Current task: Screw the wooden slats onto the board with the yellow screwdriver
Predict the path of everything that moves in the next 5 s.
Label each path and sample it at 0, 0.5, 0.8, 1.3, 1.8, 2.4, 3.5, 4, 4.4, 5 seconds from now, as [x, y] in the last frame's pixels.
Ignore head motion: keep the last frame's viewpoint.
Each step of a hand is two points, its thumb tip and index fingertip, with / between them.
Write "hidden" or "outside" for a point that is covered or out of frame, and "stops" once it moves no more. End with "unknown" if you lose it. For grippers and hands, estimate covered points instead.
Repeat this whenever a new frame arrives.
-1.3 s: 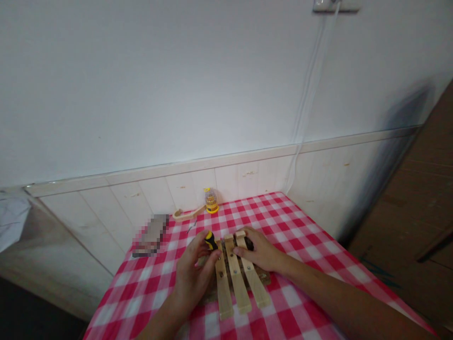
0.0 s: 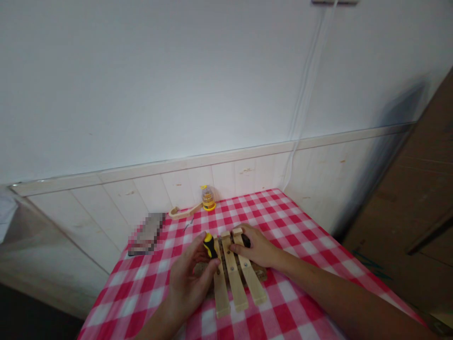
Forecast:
left hand: [213, 256]/[203, 231] [216, 259]/[208, 237] [216, 256]/[210, 230] [214, 263]/[206, 241] [212, 260]/[206, 236] [208, 256]/[198, 233] [210, 247]/[204, 229] [211, 254]/[209, 236] [211, 246]/[203, 229] [209, 248]/[203, 229]

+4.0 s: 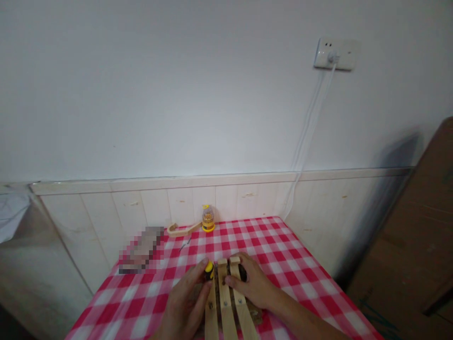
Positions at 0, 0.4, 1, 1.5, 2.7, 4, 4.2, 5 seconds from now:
yellow and black screwdriver: [209, 271] [204, 266] [205, 266] [208, 272] [209, 277] [207, 264] [207, 264] [216, 298]
left hand: [205, 284]/[206, 262] [207, 274]/[200, 253] [204, 276]/[200, 253] [207, 288]/[203, 259] [207, 290]/[207, 261] [205, 275]/[201, 248] [205, 275]/[202, 247] [209, 314]/[216, 309]

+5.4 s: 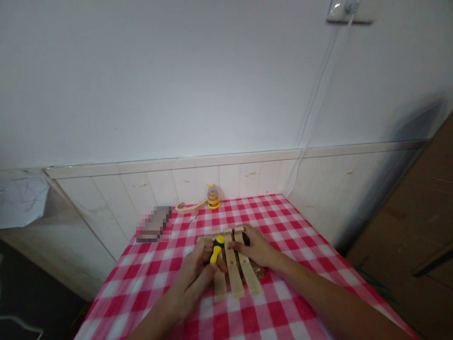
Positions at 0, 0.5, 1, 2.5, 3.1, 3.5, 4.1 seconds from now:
yellow and black screwdriver: [217, 250] [206, 231] [211, 231] [214, 238] stops
left hand: [216, 260]/[221, 255] [214, 238]/[210, 233] [215, 239]/[214, 231] [213, 248]/[208, 222] [219, 250]/[213, 226] [217, 249]/[215, 224] [215, 249]/[213, 221]

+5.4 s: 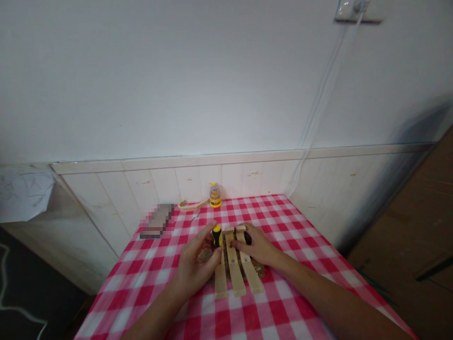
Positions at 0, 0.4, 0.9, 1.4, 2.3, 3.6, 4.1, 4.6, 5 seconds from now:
yellow and black screwdriver: [217, 236] [217, 236] [216, 239] [214, 240] [213, 229] [216, 229] [213, 229] [213, 237] [174, 212]
left hand: [216, 246]/[213, 219] [216, 244]/[213, 222] [214, 246]/[215, 227] [212, 246]/[217, 228] [212, 235]/[208, 218] [215, 237]/[212, 216] [213, 239]/[206, 218] [213, 247]/[209, 223] [178, 216]/[176, 209]

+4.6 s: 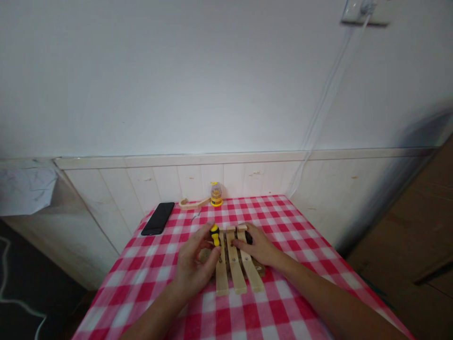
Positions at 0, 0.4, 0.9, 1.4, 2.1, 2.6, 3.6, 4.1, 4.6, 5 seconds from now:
yellow and black screwdriver: [215, 236] [176, 210] [161, 214] [151, 210] [214, 222] [216, 227] [218, 228] [218, 227] [214, 231] [219, 235]
left hand: [215, 245]/[211, 222] [180, 214]/[178, 207] [165, 219]/[163, 216] [160, 211]/[155, 209] [215, 229]/[210, 210] [216, 233]/[213, 216] [218, 234]/[214, 217] [217, 236]/[216, 218] [217, 239]/[211, 217] [218, 244]/[217, 224]

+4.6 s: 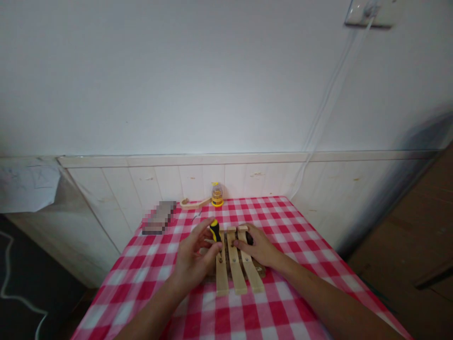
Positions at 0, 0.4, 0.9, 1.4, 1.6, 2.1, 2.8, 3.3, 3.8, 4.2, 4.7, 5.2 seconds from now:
left hand: [217, 239]/[212, 218] [219, 244]/[218, 224] [216, 248]/[218, 228] [215, 236]/[208, 218] [219, 235]/[213, 219] [220, 236]/[215, 219] [217, 235]/[215, 217] [214, 236]/[212, 216] [216, 244]/[213, 222] [218, 246]/[217, 226] stops

